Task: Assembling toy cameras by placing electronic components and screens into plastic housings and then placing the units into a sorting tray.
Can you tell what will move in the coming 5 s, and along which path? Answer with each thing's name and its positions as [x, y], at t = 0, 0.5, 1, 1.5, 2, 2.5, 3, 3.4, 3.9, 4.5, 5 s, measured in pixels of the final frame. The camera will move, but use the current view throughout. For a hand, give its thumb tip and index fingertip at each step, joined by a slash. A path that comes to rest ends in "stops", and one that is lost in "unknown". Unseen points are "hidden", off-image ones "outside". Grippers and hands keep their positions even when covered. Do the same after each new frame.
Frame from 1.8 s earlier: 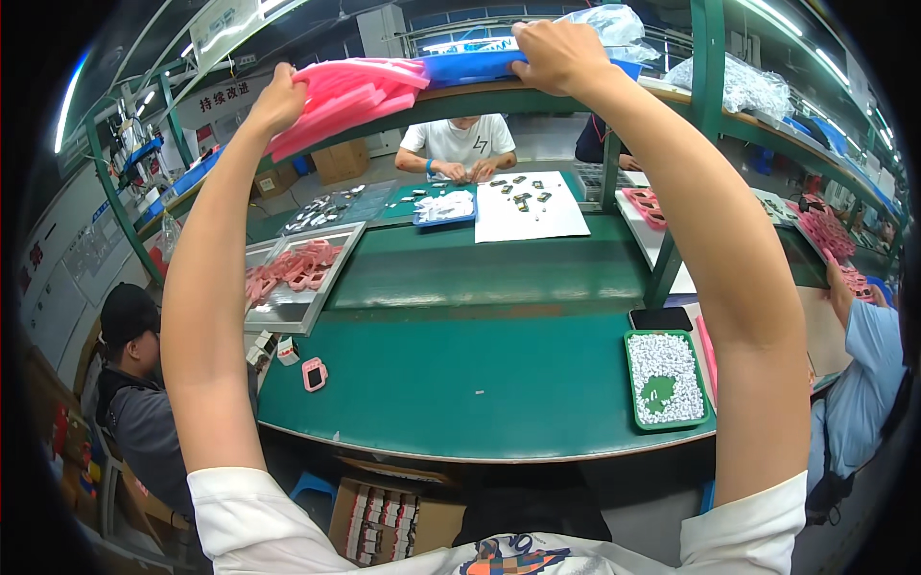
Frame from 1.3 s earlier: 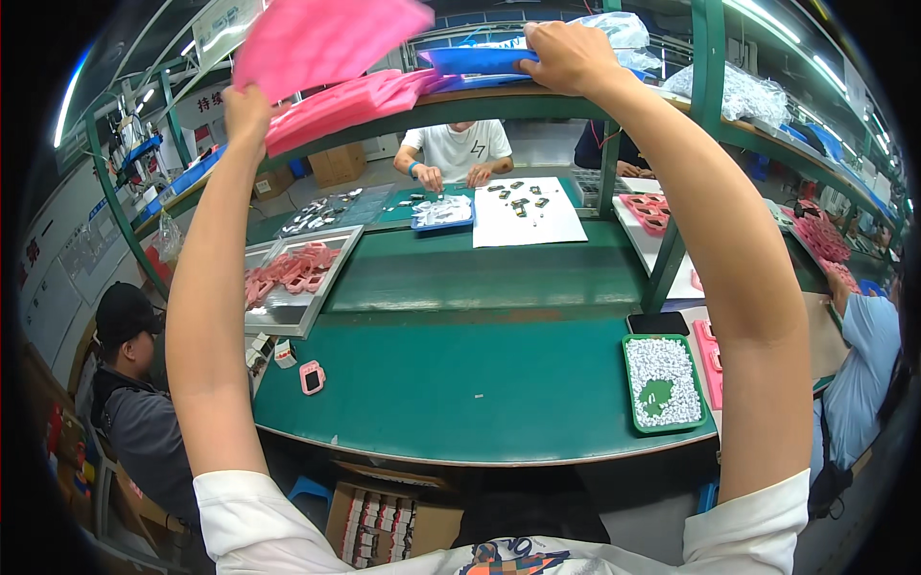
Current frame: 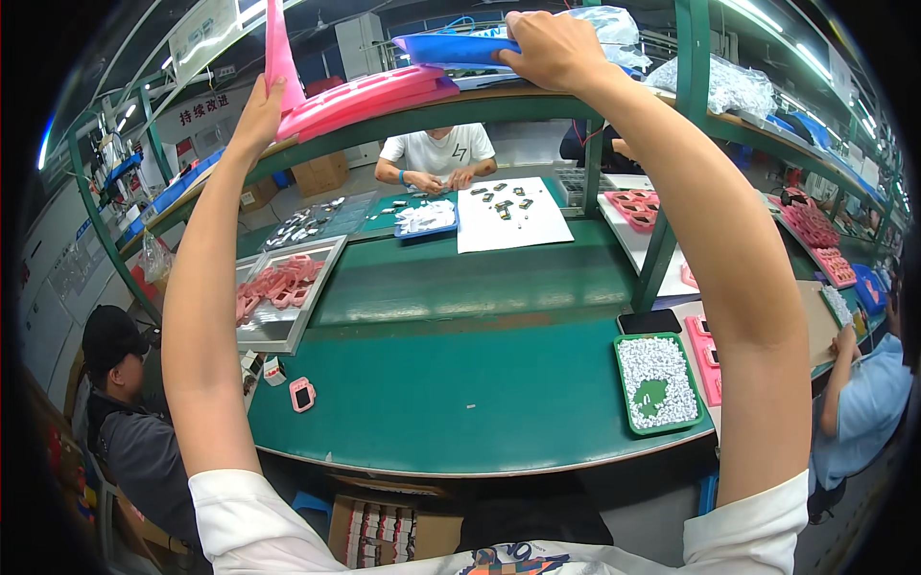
pink foam sorting tray: [282, 55] [213, 52] [249, 338] [518, 421] [488, 395] [501, 403] stops
pink toy camera housing: [302, 394] [302, 394] [302, 394] [302, 394] [302, 394] [302, 394] [302, 394] [302, 394] [302, 394] [315, 398] [352, 389]
thin metal hand tool: hidden hidden hidden hidden hidden hidden hidden [564, 431] [558, 425] [549, 410] [552, 412]
small white plastic button: hidden hidden hidden hidden hidden hidden hidden hidden [535, 418] [526, 412] [518, 407]
left hand: [278, 80]/[280, 79] [207, 84]/[215, 88] [275, 361]/[282, 373] [412, 457]/[428, 446] [485, 458]/[492, 417] [472, 463]/[493, 450] [469, 466]/[489, 456] [474, 459]/[490, 447] [319, 396]/[306, 383] [324, 402]/[317, 392] [361, 409]/[352, 390]
right hand: [501, 52]/[524, 42] [508, 51]/[516, 46] [613, 168]/[610, 158] [658, 382]/[655, 374] [647, 382]/[646, 377] [655, 376]/[651, 371] [616, 394]/[609, 388] [553, 427]/[547, 422] [546, 422]/[538, 416] [543, 413]/[538, 410] [529, 410]/[524, 408]

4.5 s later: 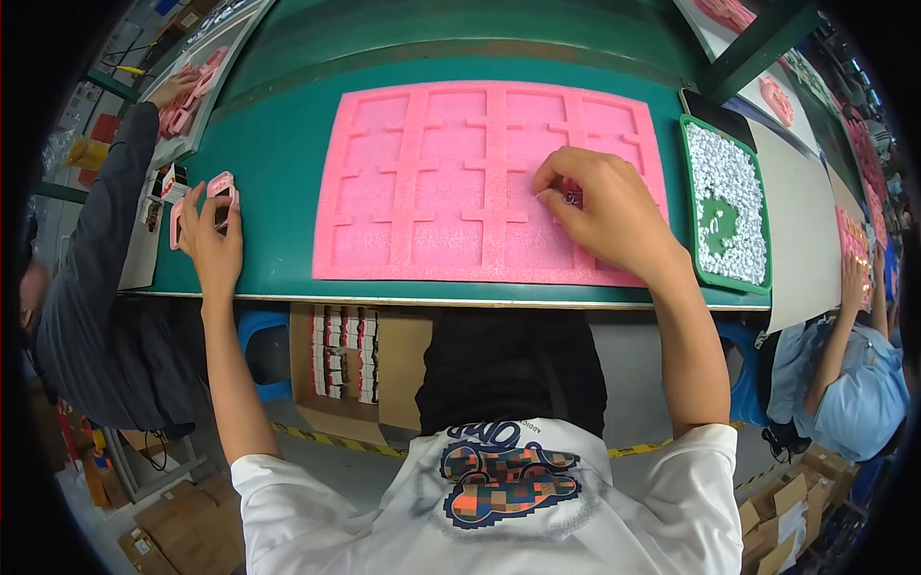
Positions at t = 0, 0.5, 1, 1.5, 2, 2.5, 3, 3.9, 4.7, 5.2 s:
pink toy camera housing: [222, 201] [249, 177] [461, 234] [468, 250] [489, 355] [495, 377] [508, 414] [527, 407] [371, 108] [371, 109]
thin metal hand tool: [571, 198] [593, 208] [575, 297] [587, 316] [672, 284] [656, 436] [618, 434] [628, 431] [740, 217] [740, 199]
small white plastic button: [537, 197] [526, 186] [506, 241] hidden hidden hidden hidden hidden hidden hidden
left hand: [229, 205]/[219, 194] [261, 205]/[242, 179] [414, 263]/[431, 267] [440, 288]/[450, 286] [562, 382]/[569, 290] [544, 378]/[587, 343] [564, 414]/[602, 392] [557, 399]/[582, 376] [346, 95]/[345, 99] [204, 200]/[177, 195]
right hand: [561, 202]/[553, 195] [546, 196]/[537, 191] [519, 255]/[520, 244] [544, 265]/[541, 248] [554, 342]/[549, 336] [717, 526]/[705, 497] [771, 516]/[729, 505] [784, 525]/[732, 510] [723, 212]/[723, 206] [718, 199]/[720, 196]

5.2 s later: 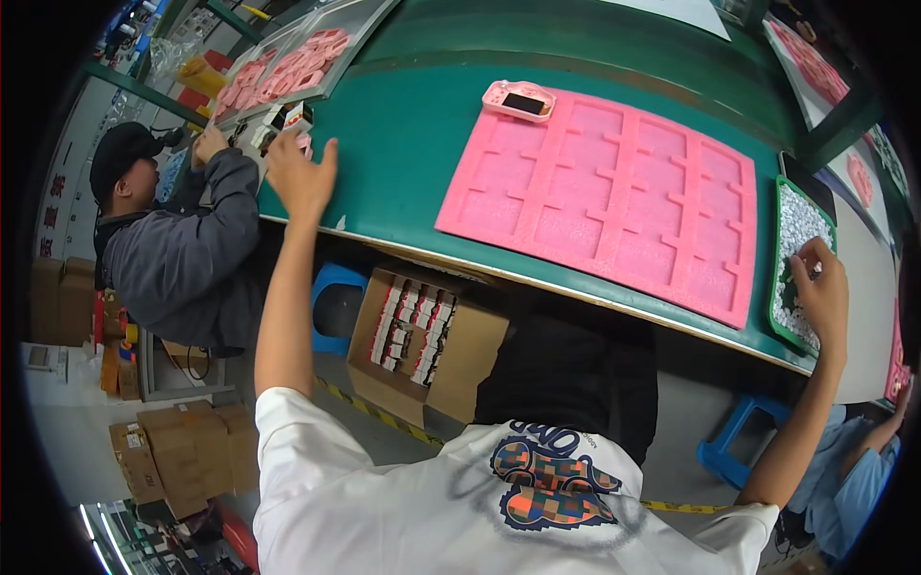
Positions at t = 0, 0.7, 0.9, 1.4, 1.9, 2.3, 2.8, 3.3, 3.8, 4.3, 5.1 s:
pink toy camera housing: [301, 145] [383, 131] [648, 219] [658, 238] [648, 224] stops
thin metal hand tool: [816, 267] [812, 269] [807, 269] [812, 266] [728, 258] [726, 239] [738, 240] [728, 233] [714, 235] [710, 257] [701, 286]
small white plastic button: hidden hidden hidden hidden [707, 243] [711, 235] [706, 237] [697, 237] [687, 236] [676, 235] [669, 257]
left hand: [332, 139]/[305, 127] [380, 155]/[371, 138] [602, 253]/[604, 239] [637, 276]/[635, 260] [637, 265]/[631, 248] [636, 268]/[629, 253] [640, 267]/[631, 251] [640, 266]/[631, 248] [641, 265]/[633, 251] [638, 264]/[638, 258] [631, 273]/[641, 261]
right hand: [798, 263]/[799, 261] [807, 270]/[804, 266] [800, 270]/[801, 266] [802, 268]/[803, 260] [712, 258]/[717, 248] [711, 244]/[715, 231] [722, 242]/[722, 239] [714, 229]/[713, 226] [705, 233]/[701, 229] [688, 245]/[689, 241] [691, 269]/[690, 258]

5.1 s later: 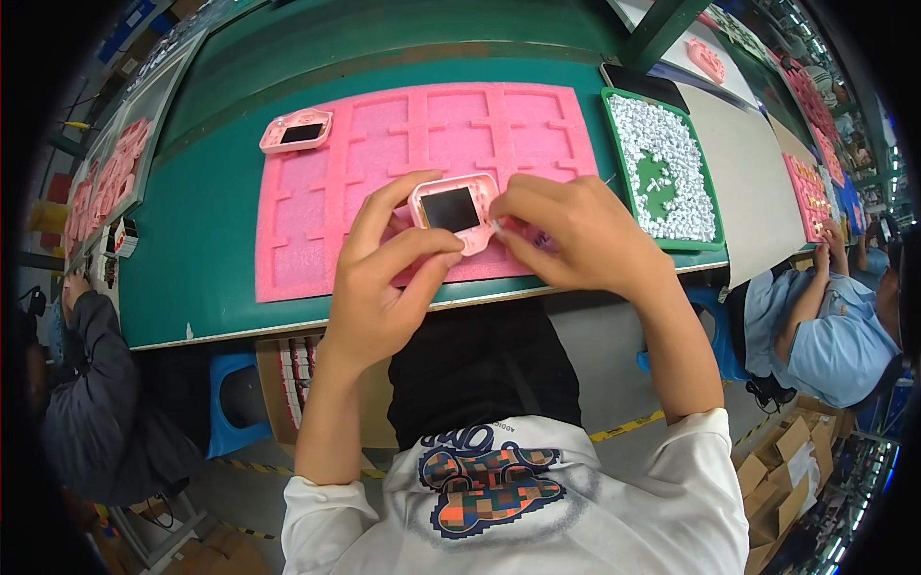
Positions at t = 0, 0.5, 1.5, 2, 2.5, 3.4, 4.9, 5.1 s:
pink toy camera housing: [453, 210] [477, 353] [504, 426] [501, 427] [370, 136] [376, 102] [386, 104] [387, 105]
thin metal hand tool: [544, 240] [664, 265] [620, 424] [611, 422] [693, 188] [663, 166] [570, 184] [571, 184]
left hand: [456, 264]/[461, 247] [523, 368]/[530, 310] [566, 421]/[604, 389] [556, 417]/[584, 380] [327, 142]/[318, 147] [272, 145]/[283, 127] [373, 122]/[391, 88] [372, 126]/[390, 93]
right hand: [526, 227]/[519, 217] [543, 330]/[536, 333] [796, 473]/[745, 466] [799, 485]/[749, 472] [679, 181]/[676, 171] [639, 168]/[632, 161] [556, 193]/[553, 193] [557, 192]/[553, 190]

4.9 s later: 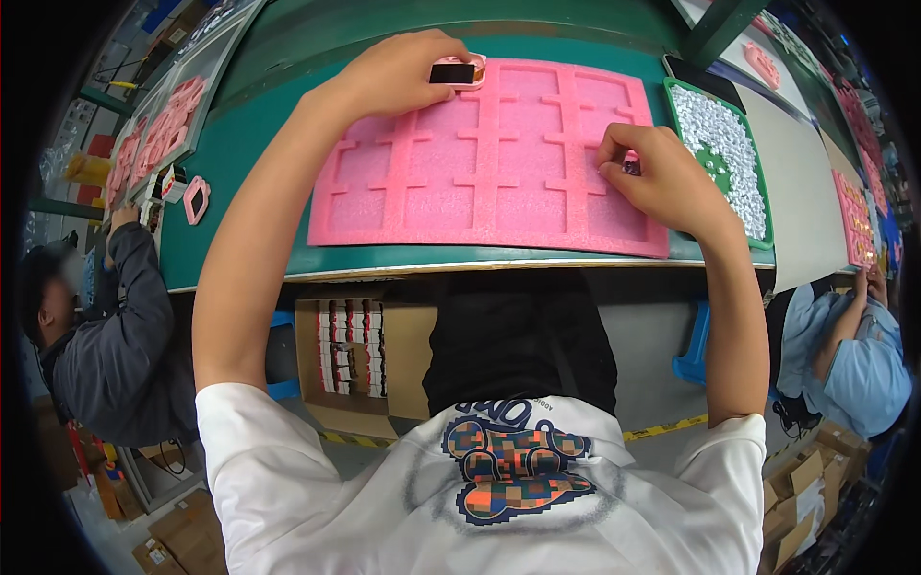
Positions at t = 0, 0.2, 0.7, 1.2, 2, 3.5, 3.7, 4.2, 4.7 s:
pink toy camera housing: [196, 200] [196, 200] [200, 190] [204, 181] [497, 244] [538, 381] [539, 368] [544, 279] [542, 65]
thin metal hand tool: [630, 165] [631, 165] [638, 169] [650, 156] [585, 302] [649, 376] [659, 370] [710, 238] [722, 181]
left hand: [439, 88]/[458, 58] [437, 92]/[457, 63] [233, 129]/[191, 133] [224, 188]/[213, 183] [464, 264]/[482, 260] [589, 358]/[614, 334] [595, 352]/[619, 326] [534, 271]/[539, 231] [496, 44]/[489, 49]
right hand: [616, 173]/[613, 172] [617, 172]/[613, 170] [621, 172]/[620, 173] [606, 154]/[602, 152] [555, 243]/[542, 233] [791, 451]/[747, 428] [789, 435]/[741, 420] [817, 353]/[767, 364] [713, 178]/[709, 167]

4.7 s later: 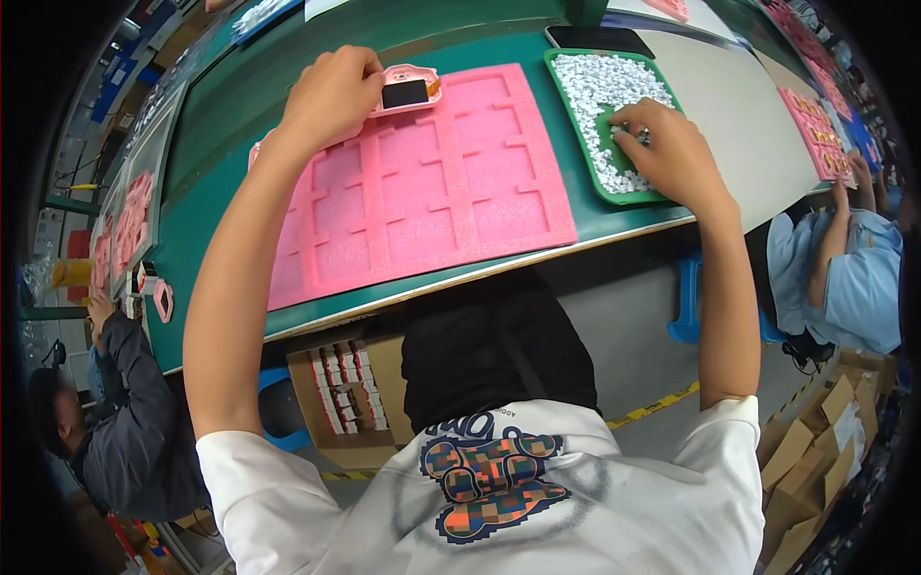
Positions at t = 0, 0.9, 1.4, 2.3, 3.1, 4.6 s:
pink toy camera housing: [163, 300] [163, 300] [163, 300] [164, 289] [436, 209] [419, 308]
thin metal hand tool: [643, 137] [636, 118] [639, 109] [637, 108] [630, 118] [596, 211]
left hand: [369, 81]/[369, 86] [382, 86]/[376, 84] [186, 225]/[172, 215] [176, 287]/[172, 291] [444, 253]/[434, 253] [454, 341]/[411, 246]
right hand: [631, 137]/[625, 126] [623, 131]/[616, 120] [628, 120]/[616, 106] [626, 114]/[623, 108] [613, 121]/[610, 116] [494, 269]/[471, 266]

